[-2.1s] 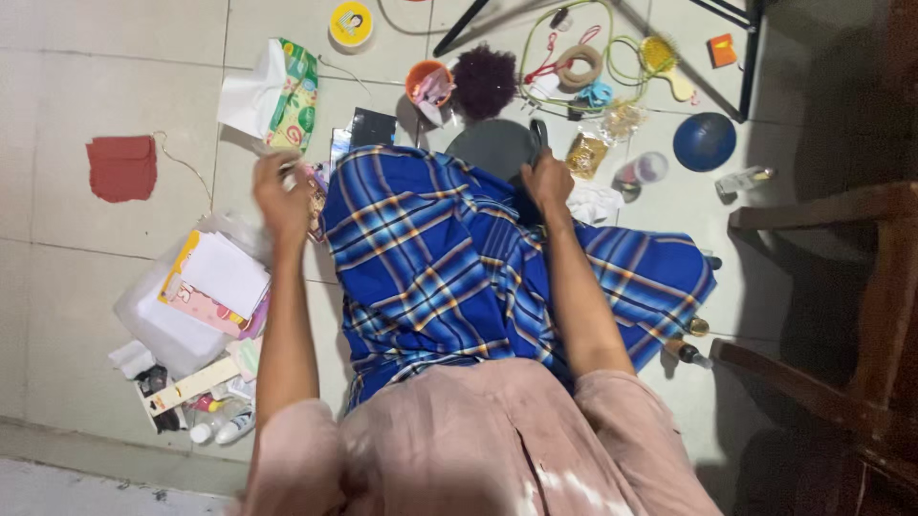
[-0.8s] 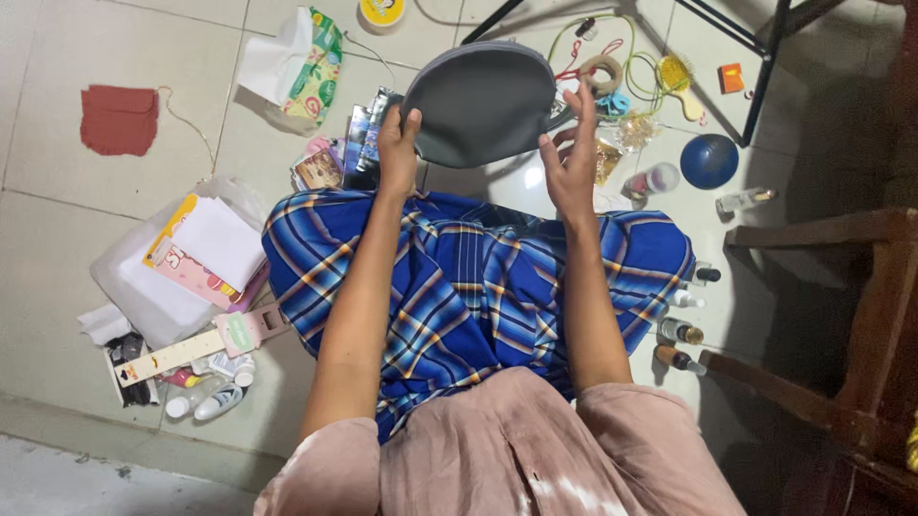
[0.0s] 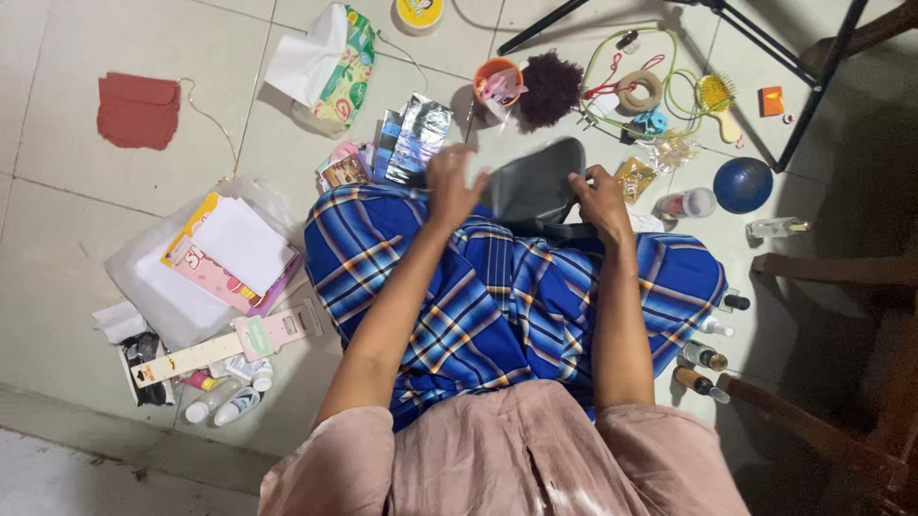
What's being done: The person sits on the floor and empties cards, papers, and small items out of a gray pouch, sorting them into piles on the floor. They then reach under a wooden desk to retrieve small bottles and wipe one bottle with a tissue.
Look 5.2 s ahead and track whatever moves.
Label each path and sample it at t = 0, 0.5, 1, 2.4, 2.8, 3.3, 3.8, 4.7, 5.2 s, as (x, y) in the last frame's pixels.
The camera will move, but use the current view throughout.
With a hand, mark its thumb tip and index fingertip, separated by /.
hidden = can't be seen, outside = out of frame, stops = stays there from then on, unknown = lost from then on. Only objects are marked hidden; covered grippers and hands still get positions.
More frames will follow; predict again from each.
gray zip pouch: (534, 185) (519, 164) (519, 165) (522, 168) (515, 164) (519, 166) (545, 157) (541, 171) (558, 168)
left hand: (489, 171)/(475, 147) (553, 231)/(542, 176) (519, 215)/(526, 185) (518, 214)/(523, 187) (516, 206)/(521, 180) (516, 201)/(528, 186) (511, 202)/(513, 193) (514, 205)/(519, 199) (538, 210)/(540, 194)
right hand: (571, 177)/(578, 183) (549, 205)/(554, 199) (534, 218)/(543, 206) (548, 200)/(537, 193) (545, 177)/(548, 169) (544, 192)/(545, 185) (535, 193)/(541, 183) (544, 192)/(554, 190) (571, 181)/(576, 178)

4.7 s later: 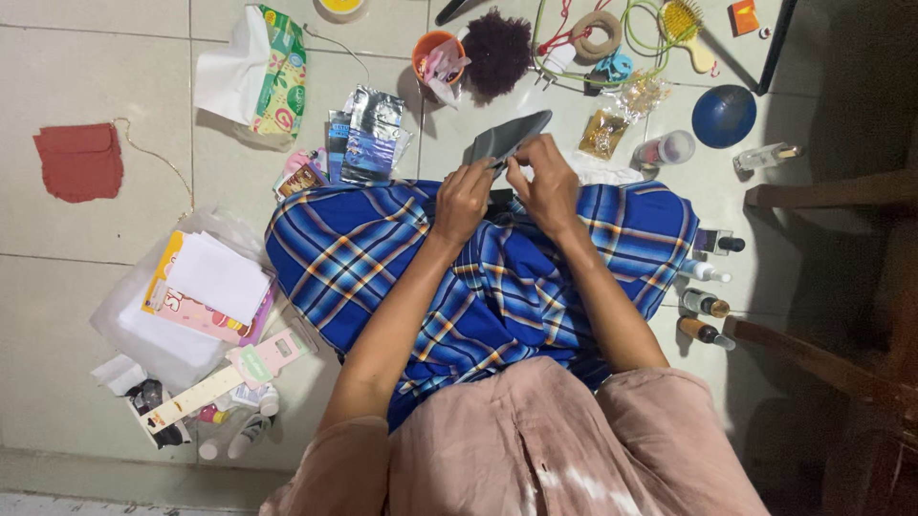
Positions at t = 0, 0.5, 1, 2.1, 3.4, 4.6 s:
gray zip pouch: (506, 139) (523, 132) (530, 153) (489, 142) (534, 142) (534, 142)
black and blue foil packet: (373, 136) (373, 136) (373, 136) (373, 136) (418, 134) (451, 127)
brown picture card: (298, 181) (298, 181) (298, 181) (298, 181) (355, 134) (322, 126)
left hand: (485, 180)/(488, 173) (509, 182)/(508, 165) (496, 199)/(500, 187) (487, 190)/(516, 168) (360, 133)/(348, 98) (440, 109)/(433, 106)
right hand: (511, 162)/(522, 158) (538, 145)/(542, 141) (570, 113)/(577, 108) (514, 192)/(513, 176) (428, 151)/(458, 98) (483, 135)/(503, 100)

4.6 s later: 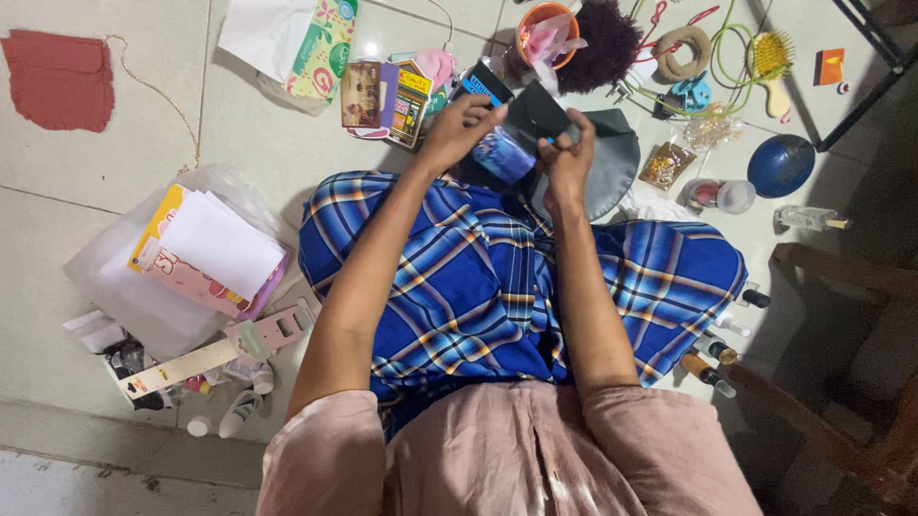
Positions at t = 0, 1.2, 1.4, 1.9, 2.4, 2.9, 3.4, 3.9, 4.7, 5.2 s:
black and blue foil packet: (516, 138) (362, 80) (386, 86) hidden hidden hidden (389, 138) hidden hidden hidden
black and blue foil packet: (480, 95) (455, 139) (452, 122) (404, 103) (302, 81) (351, 76) (368, 73) (252, 103) (225, 80) (329, 64)
yellow house-shaped card: (409, 105) (409, 105) (409, 104) (408, 103) (408, 102) (425, 88) (420, 75) (240, 102) (259, 86) (325, 71)
purple card: (387, 95) (387, 95) (387, 95) (387, 95) (387, 95) (387, 95) (387, 95) (387, 95) (332, 48) (329, 16)
brown picture card: (361, 95) (361, 95) (361, 95) (361, 95) (361, 95) (361, 95) (361, 95) (361, 95) (404, 73) (421, 49)
left hand: (504, 110)/(492, 99) (378, 74)/(379, 51) (371, 46)/(378, 41) (409, 77)/(412, 69) (300, 66)/(303, 50) (374, 57)/(375, 64) (398, 66)/(395, 55) (245, 95)/(234, 84) (269, 80)/(257, 61) (308, 46)/(344, 31)
right hand: (538, 141)/(568, 107) (477, 112)/(484, 100) (478, 88)/(479, 69) (418, 54)/(421, 28) (408, 109)/(434, 119) (458, 90)/(458, 90) (452, 85)/(449, 70) (427, 98)/(429, 87) (415, 94)/(405, 84) (423, 70)/(421, 66)

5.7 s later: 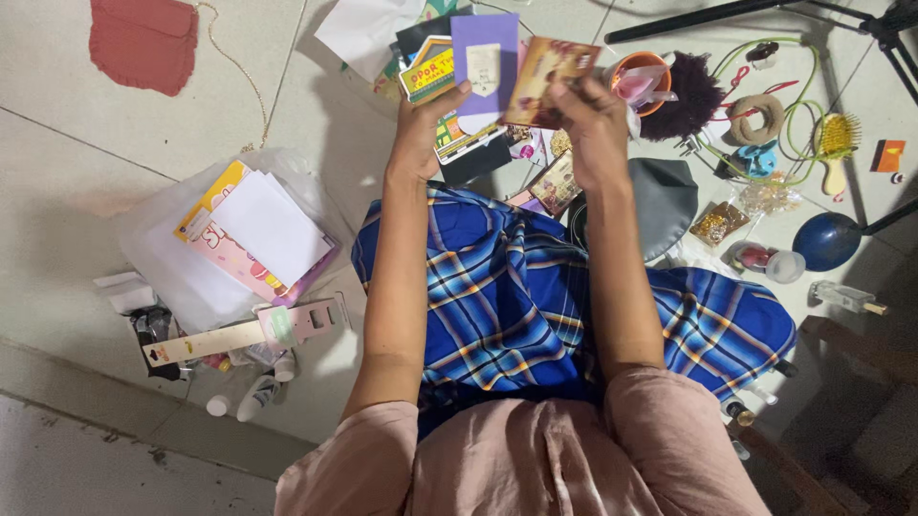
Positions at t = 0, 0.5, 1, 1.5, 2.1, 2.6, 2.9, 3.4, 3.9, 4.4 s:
black and blue foil packet: (445, 93) (298, 247) (156, 288) (442, 192) (449, 195) (385, 175) (380, 185) (394, 182) (498, 247) (522, 270)
yellow house-shaped card: (442, 95) (232, 202) (312, 170) (418, 128) (415, 133) (351, 139) (348, 145) (405, 148) (460, 150) (482, 174)
purple card: (485, 64) (254, 167) (260, 302) stops
brown picture card: (551, 83) (546, 68) (516, 73) (500, 99) (448, 109) (319, 125) (317, 137) (338, 122) (484, 143) hidden
pink bottle-shaped card: hidden hidden hidden hidden hidden (445, 120) (438, 129) (479, 115) (511, 200) (525, 205)
light blue cartoon card: hidden (435, 92) (435, 92) hidden hidden (458, 99) (450, 105) (519, 52) (520, 143) (622, 124)
left hand: (467, 91)/(464, 67) (257, 199)/(241, 186) (170, 270)/(147, 282) (372, 83)/(425, 71) (373, 109)/(425, 92) (314, 114)/(316, 75) (308, 125)/(312, 93) (328, 117)/(347, 74) (489, 175)/(489, 147) (509, 213)/(522, 165)
right hand: (557, 90)/(552, 77) (561, 75)/(559, 68) (534, 72)/(528, 69) (531, 84)/(533, 67) (480, 121)/(487, 84) (474, 98)/(471, 73) (452, 115)/(457, 66) (523, 48)/(518, 34) (530, 141)/(529, 126) (637, 131)/(662, 92)

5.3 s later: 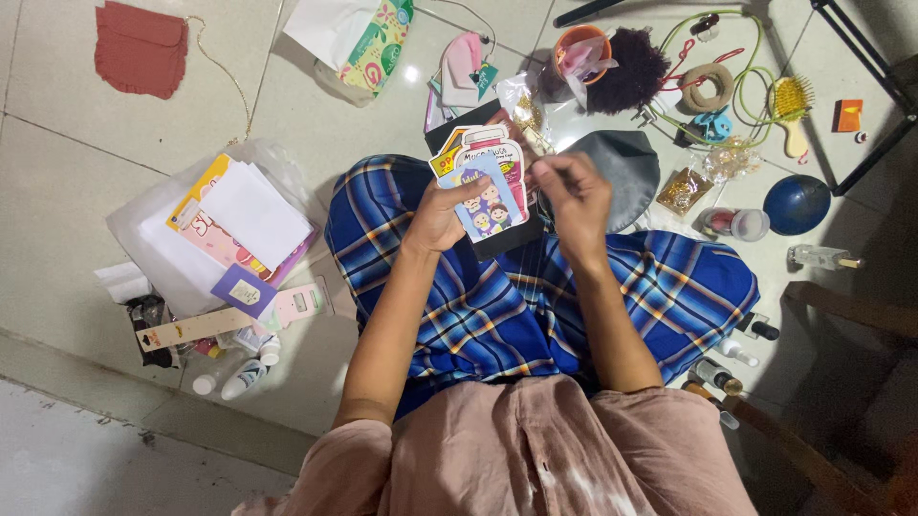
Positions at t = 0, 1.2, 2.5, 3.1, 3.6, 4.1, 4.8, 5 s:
black and blue foil packet: (509, 241) hidden (421, 203) (423, 204) (433, 206) (439, 212) (425, 211) (427, 209)
yellow house-shaped card: (448, 155) (346, 124) hidden hidden hidden hidden hidden hidden
pink bottle-shaped card: (496, 161) (368, 130) (346, 97) (348, 98) (370, 95) (393, 97) (379, 93) (373, 91)
light blue cartoon card: (480, 199) (377, 156) (354, 124) (358, 125) (377, 123) (400, 118) (386, 116) (383, 115)
brown picture card: hidden (427, 176) (397, 158) (397, 160) (414, 159) (426, 165) (421, 171) (419, 173)
pink and white cloth: (462, 66) (462, 66) (499, 14) outside stops
green card: (486, 77) (486, 77) (486, 77) (486, 77) (471, 61) (416, 114) (387, 96) (383, 95)
left hand: (484, 183)/(490, 151) (360, 136)/(382, 106) (363, 138)/(389, 108) (363, 141)/(392, 110) (384, 137)/(415, 111) (393, 124)/(415, 113) (386, 122)/(407, 112) (356, 117)/(400, 104)
right hand: (541, 164)/(540, 161) (540, 144)/(545, 132) (544, 15)/(534, 17) (481, 95)/(493, 49) (491, 75)/(495, 71) (440, 148)/(441, 118) (396, 173)/(401, 144) (403, 161)/(411, 149)

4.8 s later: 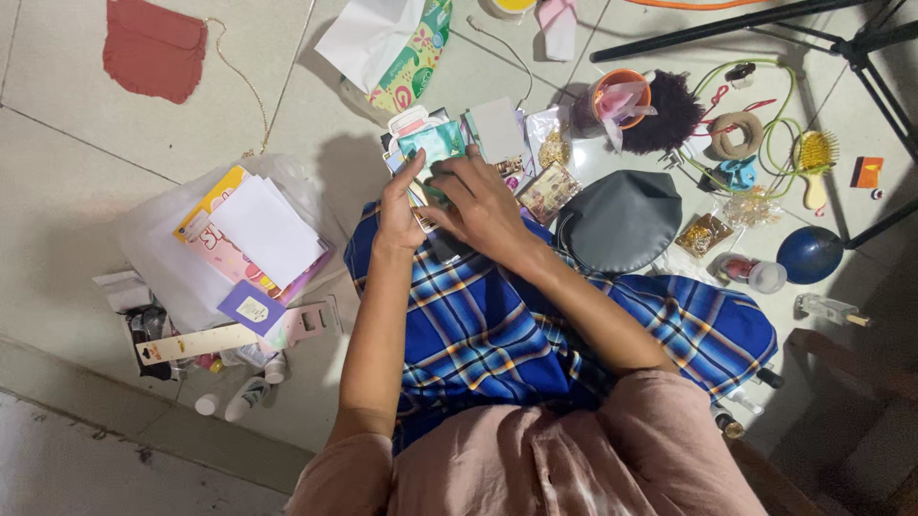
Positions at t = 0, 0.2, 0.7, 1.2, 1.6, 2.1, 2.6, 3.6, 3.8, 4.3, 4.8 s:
black and blue foil packet: (448, 244) (451, 244) (461, 234) (447, 223) (450, 232) (465, 231) hidden hidden hidden hidden hidden
pink bottle-shaped card: (410, 123) (406, 123) (396, 124) (359, 130) (371, 124) (394, 121) (403, 116) (404, 116) (404, 117) (395, 113) (400, 107)
light blue cartoon card: (415, 145) (411, 144) (402, 142) (368, 151) (376, 147) (399, 145) (402, 147) (402, 148) (398, 157) (391, 154) hidden
brown picture card: (446, 203) (444, 205) (440, 209) (440, 194) (442, 200) (445, 211) (447, 221) (452, 223) (452, 222) (458, 214) (443, 226)
green card: (433, 148) (429, 147) (442, 161) (407, 182) (411, 186) (433, 181) (437, 195) (455, 205) hidden hidden hidden
black and white striped card: hidden hidden hidden hidden hidden (528, 130) (469, 157) (445, 161) (417, 153) (408, 145) (405, 187)
plain cream card: hidden hidden hidden hidden hidden hidden hidden (493, 147) (460, 163) (449, 152) (438, 170)
white envelope and papers: (496, 129) (496, 129) (496, 129) (496, 129) (496, 129) (535, 85) (474, 97) (508, 87) (461, 110) hidden hidden
left hand: (415, 151)/(436, 141) (386, 148)/(432, 135) (392, 155)/(425, 137) (398, 178)/(398, 128) (398, 183)/(407, 133) (423, 175)/(438, 130) (429, 164)/(437, 147) (428, 163)/(432, 145) (433, 165)/(434, 144) (425, 157)/(430, 136) (402, 163)/(418, 144)
right hand: (426, 212)/(435, 185) (435, 200)/(444, 190) (481, 169)/(486, 168) (510, 135)/(517, 139) (479, 163)/(506, 143) (554, 118)/(549, 116) (492, 148)/(509, 133) (525, 135)/(534, 121) (487, 152)/(496, 147) (496, 164)/(495, 136) (437, 238)/(443, 158)

